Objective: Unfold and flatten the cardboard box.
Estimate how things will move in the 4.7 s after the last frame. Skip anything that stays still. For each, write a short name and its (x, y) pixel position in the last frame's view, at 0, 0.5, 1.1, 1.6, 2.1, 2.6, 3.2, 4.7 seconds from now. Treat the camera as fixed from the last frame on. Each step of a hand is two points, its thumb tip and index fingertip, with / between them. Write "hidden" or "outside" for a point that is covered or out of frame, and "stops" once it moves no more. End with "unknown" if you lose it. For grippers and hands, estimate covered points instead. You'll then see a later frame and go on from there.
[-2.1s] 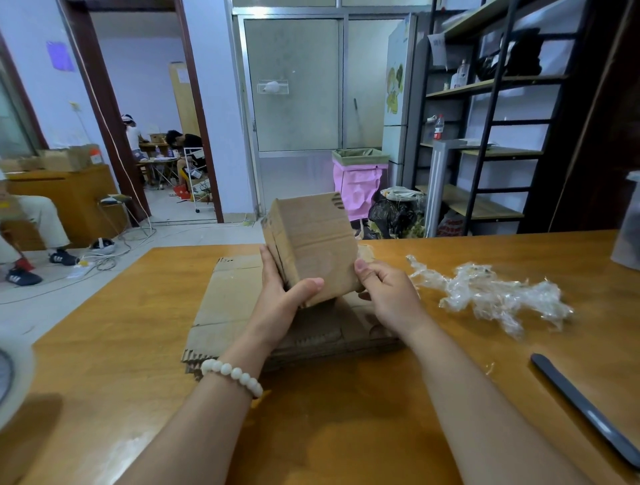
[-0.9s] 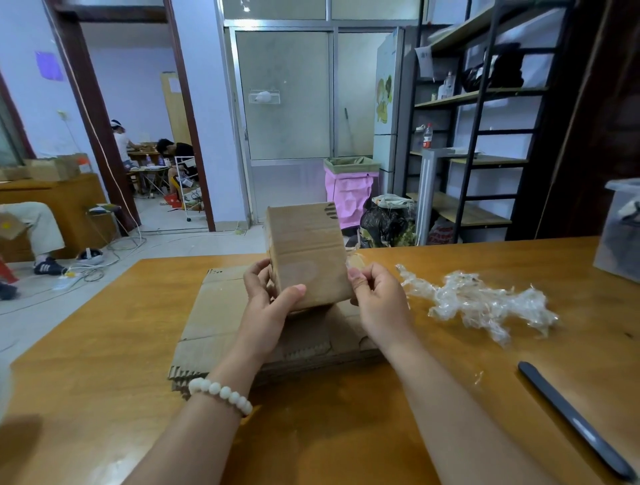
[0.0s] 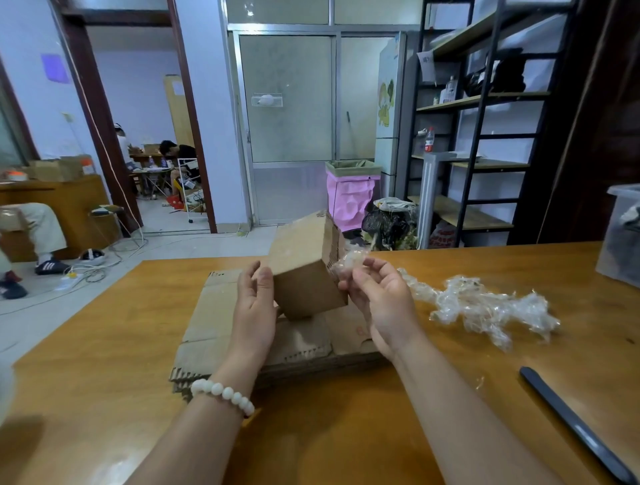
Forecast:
small brown cardboard box: (305, 265) (307, 257) (293, 261) (279, 261) (275, 258) (288, 263) (272, 257) (261, 256)
strip of clear packing tape: (348, 263) (350, 267) (334, 275) (342, 270) (342, 273) (345, 287) (349, 283) (337, 268)
left hand: (264, 256)/(265, 254) (303, 279)/(267, 264) (318, 276)/(253, 250) (285, 270)/(262, 263) (277, 264)/(258, 263) (316, 279)/(257, 254) (278, 262)/(275, 258) (266, 256)/(275, 256)
right hand: (351, 269)/(353, 258) (330, 279)/(343, 291) (326, 290)/(337, 260) (338, 278)/(329, 280) (351, 288)/(333, 268) (322, 287)/(333, 291) (342, 275)/(351, 281) (321, 282)/(324, 276)

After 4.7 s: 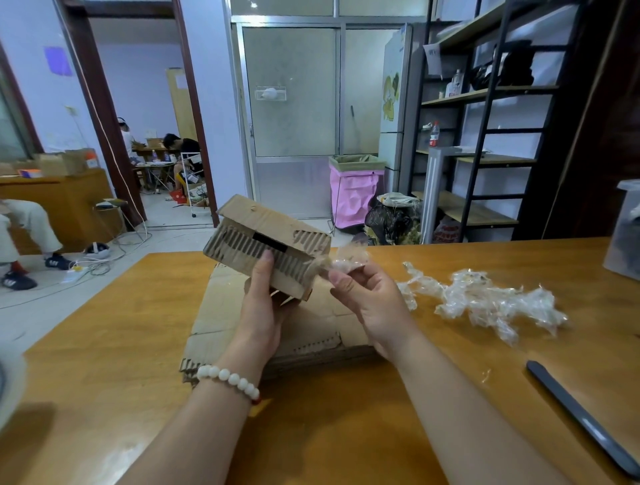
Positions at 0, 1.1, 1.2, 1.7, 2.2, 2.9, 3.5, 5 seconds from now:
small brown cardboard box: (268, 248) (279, 246) (274, 246) (272, 242) (275, 246) (252, 242) (268, 246) (332, 253)
strip of clear packing tape: (345, 260) (384, 257) (379, 258) (344, 278) (358, 269) (378, 261) (409, 271) (432, 285)
left hand: (273, 248)/(282, 249) (285, 246)/(288, 252) (280, 250)/(279, 253) (280, 252)/(261, 260) (297, 258)/(246, 263) (280, 258)/(219, 261) (306, 265)/(231, 256) (320, 297)/(300, 231)
right hand: (329, 274)/(331, 268) (378, 262)/(392, 256) (369, 260)/(384, 254) (334, 287)/(347, 276) (348, 266)/(347, 263) (388, 251)/(368, 258) (408, 264)/(416, 260) (353, 265)/(376, 228)

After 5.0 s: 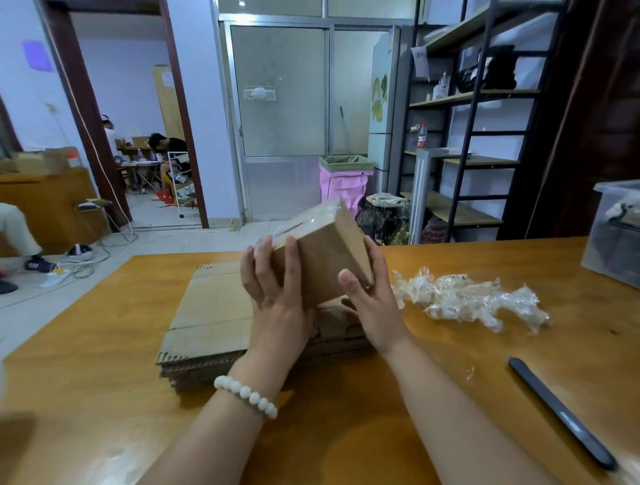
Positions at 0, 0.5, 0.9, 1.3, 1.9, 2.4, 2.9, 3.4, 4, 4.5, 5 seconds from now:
small brown cardboard box: (320, 255) (319, 266) (307, 257) (322, 266) (314, 264) (318, 272) (316, 272) (325, 268) (330, 271) (332, 269) (322, 272)
strip of clear packing tape: (308, 218) (309, 240) (317, 243) (327, 254) (346, 274) (330, 287) (336, 286) (340, 290) (340, 286) (339, 282) (335, 291)
left hand: (309, 298)/(289, 234) (314, 300)/(281, 262) (313, 298)/(259, 238) (324, 298)/(295, 244) (308, 311)/(288, 253) (329, 303)/(289, 249) (346, 322)/(298, 253) (340, 316)/(311, 257) (339, 319)/(315, 258) (341, 318)/(313, 257) (337, 317)/(307, 262)
right hand: (341, 267)/(363, 230) (359, 270)/(353, 261) (363, 260)/(379, 237) (328, 281)/(330, 272) (371, 258)/(365, 259) (341, 268)/(337, 273) (356, 255)/(334, 276) (348, 281)/(331, 251) (318, 295)/(329, 265) (322, 289)/(335, 256) (325, 299)/(334, 301)

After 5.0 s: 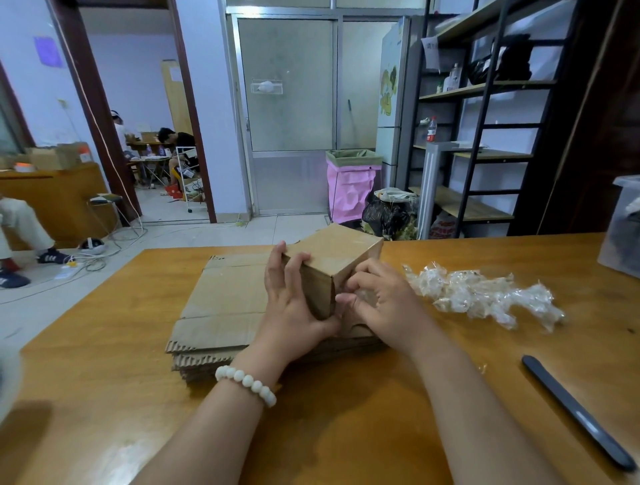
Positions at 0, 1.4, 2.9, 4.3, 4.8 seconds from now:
strip of clear packing tape: (345, 286) (350, 284) (357, 270) (366, 291) (370, 283)
left hand: (346, 312)/(316, 257) (353, 316)/(314, 259) (358, 299)/(327, 259) (339, 280)/(313, 253) (348, 290)/(313, 247)
right hand: (334, 294)/(343, 297) (354, 276)/(357, 277) (350, 262)/(356, 268) (348, 279)/(357, 290) (369, 275)/(365, 251)

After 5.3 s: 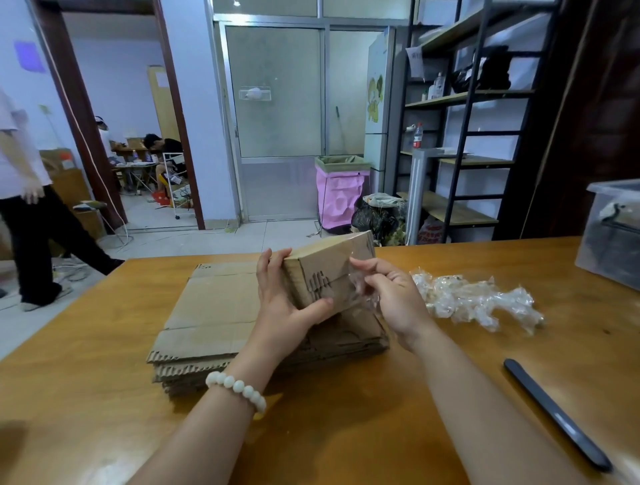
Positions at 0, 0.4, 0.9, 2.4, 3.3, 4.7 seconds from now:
strip of clear packing tape: (362, 287) (361, 267) (358, 266) (384, 272) (382, 261) (374, 254)
left hand: (332, 302)/(299, 249) (332, 296)/(293, 251) (320, 280)/(284, 241) (329, 312)/(313, 259) (339, 326)/(324, 276) (321, 299)/(289, 258)
right hand: (367, 274)/(344, 262) (332, 284)/(368, 253) (345, 291)/(354, 309) (381, 274)/(390, 282) (385, 267)/(385, 282) (398, 255)/(388, 231)

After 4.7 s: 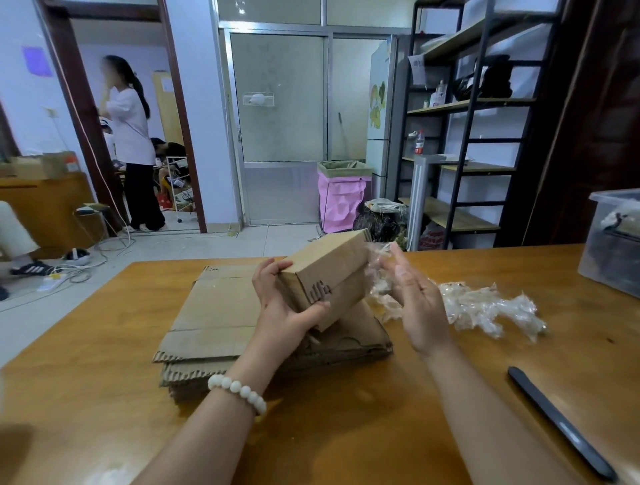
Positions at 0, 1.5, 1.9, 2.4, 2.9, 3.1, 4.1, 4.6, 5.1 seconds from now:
small brown cardboard box: (324, 279) (335, 273) (337, 270) (320, 266) (306, 255) (316, 270) (332, 269) (328, 274) (314, 279)
strip of clear packing tape: (379, 262) (419, 268) (428, 276) (423, 297) (422, 291) stops
left hand: (326, 306)/(294, 265) (331, 296)/(295, 262) (314, 293)/(293, 267) (313, 291)/(280, 258) (326, 293)/(285, 252) (343, 301)/(286, 240) (297, 278)/(269, 263) (307, 278)/(297, 262) (234, 256)/(246, 266)
right hand: (402, 263)/(392, 239) (414, 273)/(419, 268) (438, 272)/(444, 268) (438, 298)/(428, 288) (434, 270)/(439, 267) (346, 296)/(337, 283) (334, 308)/(369, 278) (346, 289)/(373, 273) (352, 272)/(366, 248)

